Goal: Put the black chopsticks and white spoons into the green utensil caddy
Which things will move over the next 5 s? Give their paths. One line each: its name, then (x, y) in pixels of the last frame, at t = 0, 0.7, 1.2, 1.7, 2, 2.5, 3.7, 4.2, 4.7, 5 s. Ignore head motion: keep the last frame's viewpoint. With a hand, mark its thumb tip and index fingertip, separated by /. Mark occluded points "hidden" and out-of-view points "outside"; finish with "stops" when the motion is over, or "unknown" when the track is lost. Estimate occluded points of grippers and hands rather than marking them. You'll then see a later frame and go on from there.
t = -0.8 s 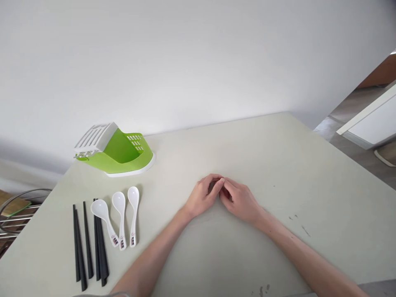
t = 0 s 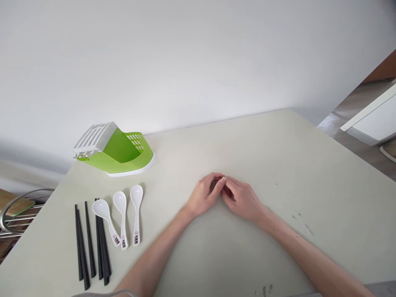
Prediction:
left hand: (225, 180)/(228, 181) (225, 180)/(228, 181) (224, 181)/(227, 181) (224, 181)/(227, 180) (224, 181)/(227, 180) (225, 181)/(227, 181) (195, 175)/(187, 161) (158, 166)/(134, 147) (100, 204)/(79, 195) (102, 237)/(71, 230)

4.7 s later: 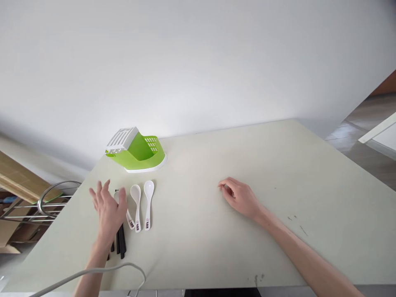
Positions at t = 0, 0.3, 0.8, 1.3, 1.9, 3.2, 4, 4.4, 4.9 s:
bunch of white spoons: (138, 204) (138, 204) (138, 204) (138, 204) (138, 204) (138, 204) (137, 201) (141, 202) (145, 198)
bunch of black chopsticks: (119, 238) (113, 220) (96, 236) (92, 208) (199, 202) (210, 209) stops
left hand: (125, 189)/(110, 182) (123, 216)/(100, 209) (102, 229)/(100, 230) (100, 206)/(105, 210) (204, 192)/(207, 197) (152, 200)/(131, 190) (143, 209)/(124, 200) (145, 210)/(132, 198) (145, 206)/(141, 213)
right hand: (225, 188)/(220, 190) (224, 189)/(220, 192) (224, 189)/(220, 192) (223, 189)/(220, 192) (224, 188)/(220, 189) (232, 182)/(229, 182) stops

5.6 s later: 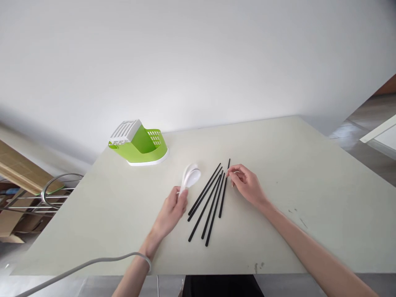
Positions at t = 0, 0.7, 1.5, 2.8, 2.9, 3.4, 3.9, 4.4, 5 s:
green utensil caddy: (140, 145) (140, 145) (140, 145) (142, 146) (145, 144) (174, 138) (217, 138) (221, 139) (221, 139)
bunch of white spoons: (189, 179) (245, 185) (250, 186) stops
left hand: (187, 189)/(185, 198) (209, 170)/(211, 175) (178, 165)/(180, 171) (129, 123)/(131, 121) (133, 122)/(135, 121) (173, 117)/(172, 114) (231, 118)/(225, 112) (219, 118)/(221, 104) (181, 147)/(182, 146)
right hand: (230, 172)/(228, 174) (241, 159)/(242, 164) (250, 161)/(243, 163) (266, 156)/(263, 158) (266, 156)/(263, 158) (265, 156)/(262, 159) (265, 157)/(262, 159) (264, 157)/(262, 159) (262, 157)/(260, 159)

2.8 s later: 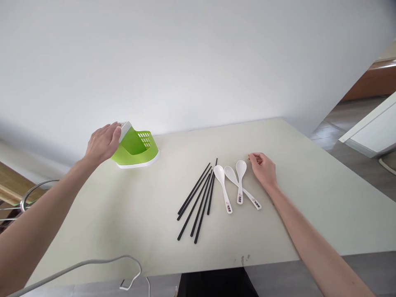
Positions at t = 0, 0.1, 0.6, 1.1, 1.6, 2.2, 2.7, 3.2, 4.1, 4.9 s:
green utensil caddy: (132, 148) (135, 146) (164, 139) (205, 139) stops
pair of black chopsticks: (194, 191) (194, 191) (194, 191) (194, 191) (194, 191) (194, 191) (194, 191) (194, 191) (194, 191) (184, 181)
left hand: (117, 125)/(120, 123) (121, 124)/(124, 124) (162, 120)/(161, 116) (216, 120)/(211, 114) (202, 119)/(205, 107) (170, 149)/(172, 147) (173, 137)/(184, 136) (174, 149)/(176, 149) (195, 189)/(191, 183) (179, 184)/(179, 183)

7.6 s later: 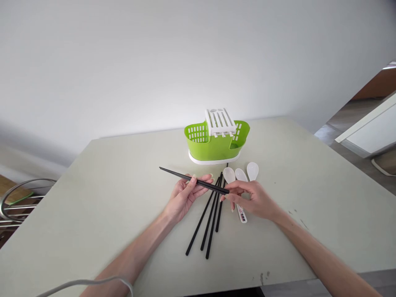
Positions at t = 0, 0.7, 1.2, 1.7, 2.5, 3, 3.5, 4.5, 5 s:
pair of black chopsticks: (195, 181) (194, 177) (197, 174) (193, 170) (174, 116) (188, 118) (190, 122) (187, 121) (186, 120)
left hand: (197, 177)/(200, 181) (197, 175)/(201, 175) (181, 167)/(187, 169) (176, 164)/(181, 166) (168, 103)/(171, 114) (190, 114)/(187, 121) (189, 117)/(185, 126) (188, 114)/(186, 122) (187, 115)/(184, 123)
right hand: (227, 196)/(223, 194) (228, 189)/(231, 195) (230, 186)/(235, 193) (234, 183)/(230, 178) (260, 160)/(261, 158) (258, 160)/(256, 161) (257, 160)/(255, 161) (255, 161)/(253, 163) (253, 162)/(252, 163)

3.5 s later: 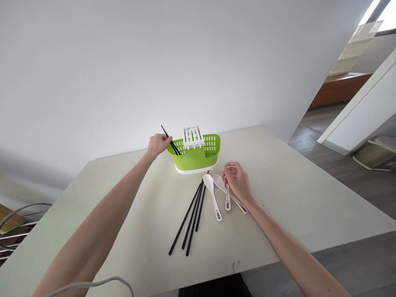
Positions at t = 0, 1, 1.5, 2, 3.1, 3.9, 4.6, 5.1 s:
pair of black chopsticks: (188, 218) (188, 218) (188, 218) (188, 218) (171, 205) (180, 180) (184, 182) (183, 181)
left hand: (171, 137)/(169, 145) (170, 135)/(170, 141) (169, 136)/(167, 143) (154, 141)/(157, 148) (164, 209)/(167, 216) (176, 178)/(178, 178) (181, 180)/(182, 181) (182, 181)/(181, 183)
right hand: (224, 167)/(225, 168) (223, 169)/(224, 170) (222, 169)/(224, 170) (223, 169)/(224, 170) (222, 171)/(223, 171) (210, 187)/(205, 184) (207, 190)/(199, 185) (207, 190)/(200, 185)

